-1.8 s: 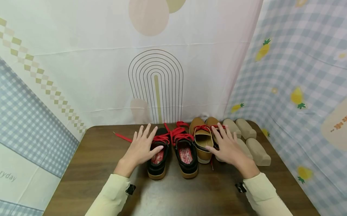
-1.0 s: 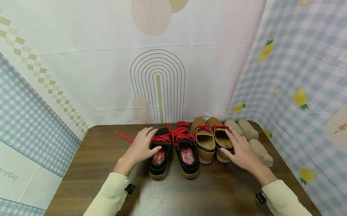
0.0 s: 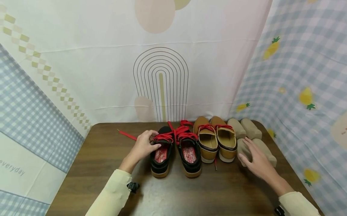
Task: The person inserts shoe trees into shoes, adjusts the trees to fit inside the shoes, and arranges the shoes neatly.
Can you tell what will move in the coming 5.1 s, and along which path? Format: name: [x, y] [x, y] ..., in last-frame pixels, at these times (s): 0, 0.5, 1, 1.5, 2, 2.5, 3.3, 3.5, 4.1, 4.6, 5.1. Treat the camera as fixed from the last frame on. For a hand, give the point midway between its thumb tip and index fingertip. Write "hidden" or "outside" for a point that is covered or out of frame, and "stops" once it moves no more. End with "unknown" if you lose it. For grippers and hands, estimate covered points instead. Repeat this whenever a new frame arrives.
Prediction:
beige foam shoe tree: [243, 151] [243, 151] [243, 151] [246, 152] [246, 152] [246, 152] [246, 152] [247, 152] [249, 148] [251, 142] [249, 136]
right hand: [241, 146] [247, 150] [249, 155] [251, 156] [251, 157] [251, 157] [251, 157] [252, 157] [256, 153] [259, 148] [258, 142]

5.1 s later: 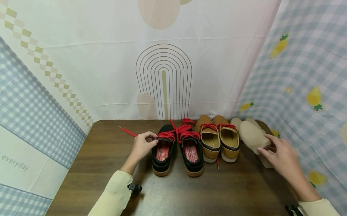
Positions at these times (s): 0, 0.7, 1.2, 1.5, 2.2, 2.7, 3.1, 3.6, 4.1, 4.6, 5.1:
beige foam shoe tree: [254, 137] [238, 135] [222, 135] [213, 135] [199, 141] [189, 149] [183, 153] [177, 156] [172, 156] [169, 155] [166, 154]
right hand: [262, 142] [246, 140] [231, 140] [223, 140] [209, 144] [199, 151] [192, 154] [185, 157] [179, 157] [173, 155] [169, 156]

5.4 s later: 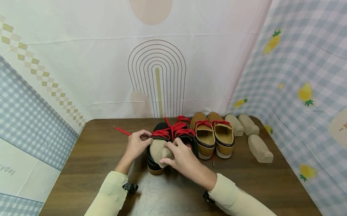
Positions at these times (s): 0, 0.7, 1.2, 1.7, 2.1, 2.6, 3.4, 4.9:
right hand: [164, 154] [164, 154] [162, 152] [159, 150] [158, 149] stops

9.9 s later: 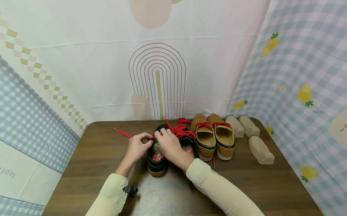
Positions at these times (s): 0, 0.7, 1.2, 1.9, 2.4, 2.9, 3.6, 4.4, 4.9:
left hand: [154, 140] [155, 139] [154, 137] [166, 134] [177, 136] [181, 137] stops
right hand: [158, 141] [160, 142] [167, 140] [193, 137] [211, 139] [229, 142] [249, 143] [260, 147] [263, 151]

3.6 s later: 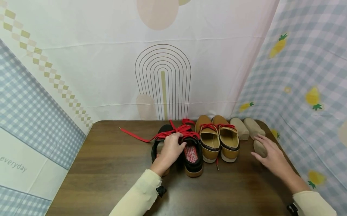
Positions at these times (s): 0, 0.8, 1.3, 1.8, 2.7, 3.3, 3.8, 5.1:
beige foam shoe tree: [261, 149] [264, 153] [265, 153] [266, 153] [266, 153] [266, 152] [264, 147] [245, 140]
right hand: [254, 146] [265, 150] [268, 154] [268, 156] [270, 157] [272, 156] [270, 152] [253, 146]

